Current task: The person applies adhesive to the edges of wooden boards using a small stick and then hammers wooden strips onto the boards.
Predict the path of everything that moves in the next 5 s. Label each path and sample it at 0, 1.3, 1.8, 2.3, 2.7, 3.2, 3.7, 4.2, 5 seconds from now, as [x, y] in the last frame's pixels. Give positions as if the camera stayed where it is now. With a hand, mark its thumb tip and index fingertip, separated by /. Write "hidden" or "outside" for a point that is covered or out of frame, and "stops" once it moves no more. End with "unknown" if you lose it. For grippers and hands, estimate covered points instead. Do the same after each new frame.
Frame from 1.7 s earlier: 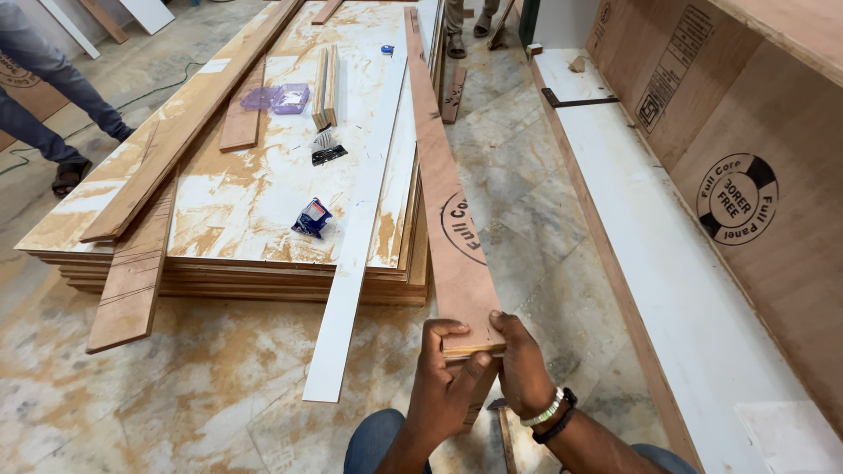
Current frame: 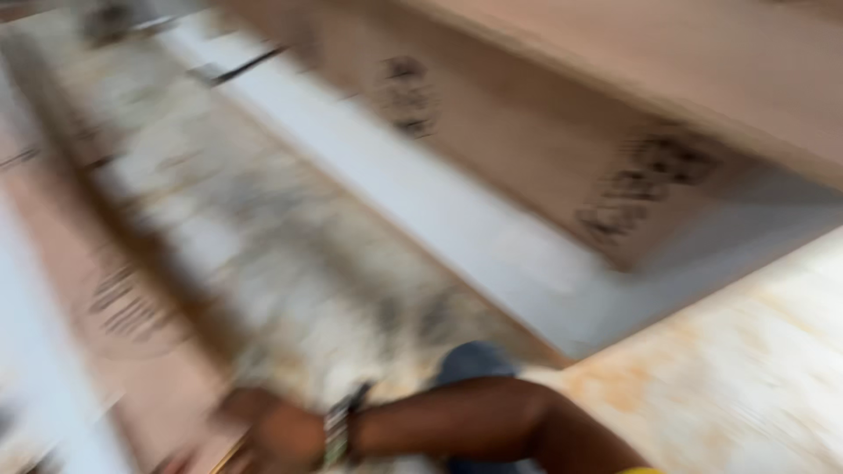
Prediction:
long plywood strip with round black stamp: [105, 296] [34, 353] [10, 354] outside outside outside outside outside outside
left hand: [240, 446]/[179, 439] [215, 453]/[116, 457] [203, 464]/[113, 452] [206, 448]/[178, 423] [177, 443]/[177, 429] [180, 442]/[180, 426] [179, 443]/[180, 426] [173, 449]/[173, 432] [173, 452]/[172, 432]
right hand: [165, 361]/[151, 374] [229, 371]/[212, 382] [228, 369]/[212, 384] [235, 361]/[226, 382] [237, 365]/[227, 385] [232, 372]/[219, 394] [221, 383]/[204, 402] [229, 387]/[225, 406] [249, 446]/[180, 396]

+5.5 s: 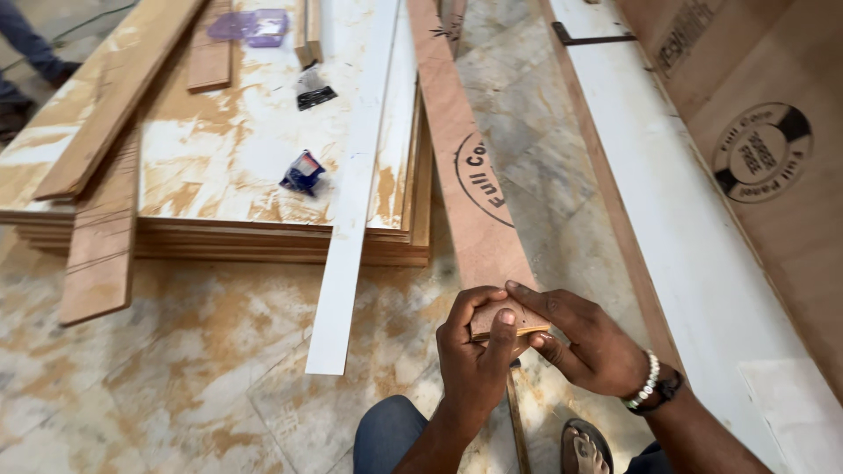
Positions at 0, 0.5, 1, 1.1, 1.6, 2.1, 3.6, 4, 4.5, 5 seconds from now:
long plywood strip with round black stamp: [465, 155] [466, 151] [468, 150] [468, 147] [473, 155] [483, 143] [485, 136] [487, 139] [487, 147] [481, 150]
left hand: [509, 312]/[504, 296] [513, 314]/[507, 296] [499, 299]/[494, 285] [497, 298]/[493, 285] [503, 309]/[498, 294] [502, 304]/[498, 291] [512, 292]/[507, 278] [517, 292]/[510, 278] [522, 309]/[508, 274] [511, 329]/[469, 282]
right hand: [532, 341]/[517, 285] [528, 343]/[521, 298] [520, 326]/[513, 291] [520, 325]/[514, 293] [526, 333]/[521, 303] [525, 335]/[517, 296] [541, 313]/[527, 283] [546, 313]/[533, 284] [545, 311]/[531, 280] [527, 320]/[524, 280]

